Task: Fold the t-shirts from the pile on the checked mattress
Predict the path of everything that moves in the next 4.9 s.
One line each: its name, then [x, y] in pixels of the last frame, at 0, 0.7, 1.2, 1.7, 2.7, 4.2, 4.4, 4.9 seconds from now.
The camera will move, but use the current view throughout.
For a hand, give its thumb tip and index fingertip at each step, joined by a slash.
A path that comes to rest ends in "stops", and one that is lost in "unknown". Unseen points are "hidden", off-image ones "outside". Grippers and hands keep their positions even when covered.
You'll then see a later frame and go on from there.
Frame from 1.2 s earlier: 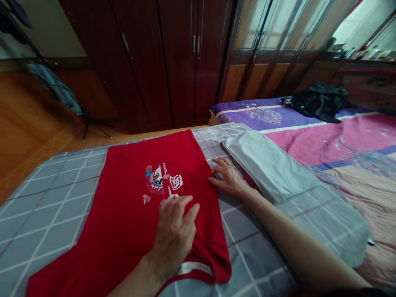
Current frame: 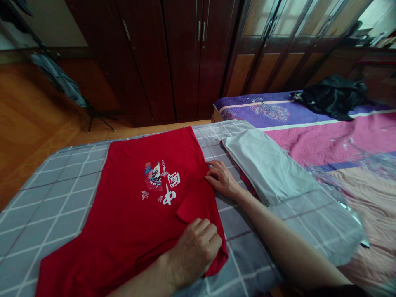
red printed t-shirt: [147, 202] [146, 200] [137, 197] [137, 197] [151, 190] [137, 189] [153, 185] [142, 188]
left hand: [218, 241]/[215, 248] [233, 258]/[233, 255] [229, 266]/[241, 249] [35, 294]/[30, 286] outside/[114, 296] [81, 269]/[81, 240] [97, 282]/[90, 253] outside
right hand: [207, 176]/[207, 179] [203, 179]/[201, 166] [196, 190]/[192, 167] unknown

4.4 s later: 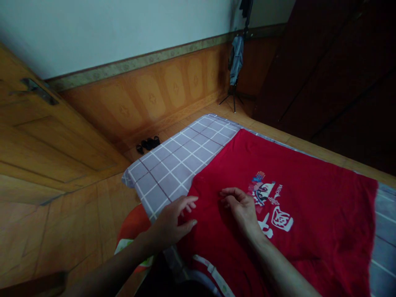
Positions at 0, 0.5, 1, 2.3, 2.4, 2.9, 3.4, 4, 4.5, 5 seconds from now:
red printed t-shirt: [272, 216] [266, 211] [265, 208] [269, 211] [269, 210] [270, 209] [270, 208] [271, 206] [270, 203] [269, 203]
left hand: [193, 223]/[199, 202] [174, 223]/[180, 215] [173, 218]/[174, 215] [177, 222]/[185, 220] [178, 221]/[185, 217] [181, 221]/[185, 221] [176, 222]/[186, 218] [182, 227]/[192, 229] [186, 210]/[188, 209] [187, 206]/[188, 199]
right hand: [225, 197]/[219, 194] [200, 180]/[204, 181] [202, 174]/[203, 177] [201, 190]/[202, 192] [199, 201]/[203, 199] [208, 199]/[218, 202] [215, 206]/[219, 209] [210, 185]/[214, 189] [212, 182]/[211, 183] [213, 181]/[209, 181]

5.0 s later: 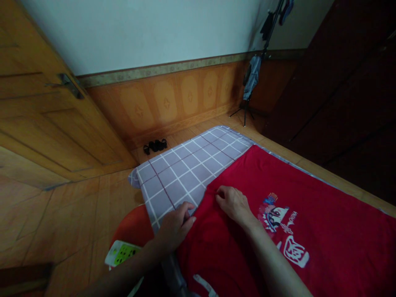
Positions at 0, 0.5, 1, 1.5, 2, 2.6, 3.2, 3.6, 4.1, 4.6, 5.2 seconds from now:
red printed t-shirt: [285, 231] [289, 237] [290, 237] [288, 251] [274, 294] [275, 282] [273, 281] [273, 289] outside outside [287, 249]
left hand: [192, 218]/[194, 211] [203, 234]/[203, 235] [211, 247]/[216, 197] [218, 256]/[226, 213] [197, 289]/[212, 274] [177, 253]/[195, 267] [183, 244]/[193, 257] [177, 238]/[201, 255] [164, 250]/[182, 265] [182, 245]/[190, 251] [254, 173]/[252, 167]
right hand: [221, 195]/[217, 195] [221, 191]/[221, 194] [218, 189]/[223, 190] [224, 186]/[229, 179] [235, 203]/[238, 193] outside outside outside unknown

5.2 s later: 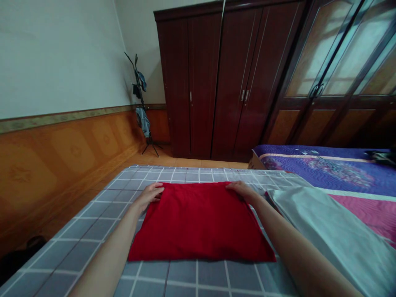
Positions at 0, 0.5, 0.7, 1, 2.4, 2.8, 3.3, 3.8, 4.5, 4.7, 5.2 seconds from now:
left hand: [166, 188]/[166, 184] [165, 191]/[166, 185] [163, 191]/[165, 185] [160, 192]/[165, 185] [184, 206]/[179, 189] [201, 216]/[202, 197] [216, 248]/[215, 221] [174, 249]/[174, 220] [164, 203]/[164, 193] [163, 199]/[162, 190] [179, 195]/[178, 184]
right hand: [224, 185]/[225, 188] [225, 185]/[226, 190] [224, 183]/[225, 187] [224, 183]/[225, 185] [208, 230]/[208, 207] [221, 226]/[223, 205] stops

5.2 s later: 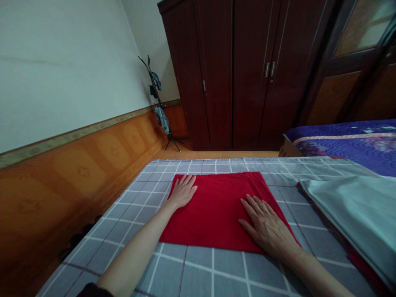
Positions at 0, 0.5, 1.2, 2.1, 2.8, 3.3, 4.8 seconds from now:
red printed t-shirt: [220, 209] [220, 209] [214, 209] [224, 210] [233, 211] [233, 211] [222, 210]
left hand: [194, 186]/[193, 177] [202, 190]/[194, 177] [250, 183]/[254, 182] [252, 177]/[249, 175] [254, 192]/[254, 182] [220, 192]/[220, 178] [166, 212]/[167, 207]

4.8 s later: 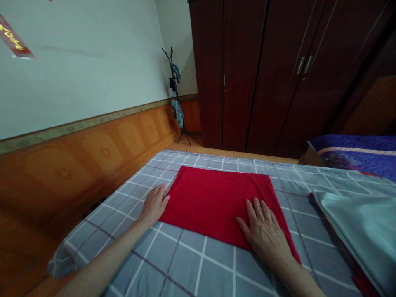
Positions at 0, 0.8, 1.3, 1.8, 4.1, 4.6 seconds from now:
red printed t-shirt: [222, 205] [222, 204] [222, 204] [222, 204] [199, 196] [192, 190]
left hand: [169, 197]/[171, 193] [178, 200]/[175, 186] [185, 209]/[184, 191] [200, 222]/[200, 198] [162, 184]/[171, 185] unknown
right hand: [239, 218]/[248, 201] [239, 218]/[247, 201] [239, 218]/[247, 201] [239, 219]/[247, 202] [211, 178]/[213, 180] [168, 201]/[164, 201]

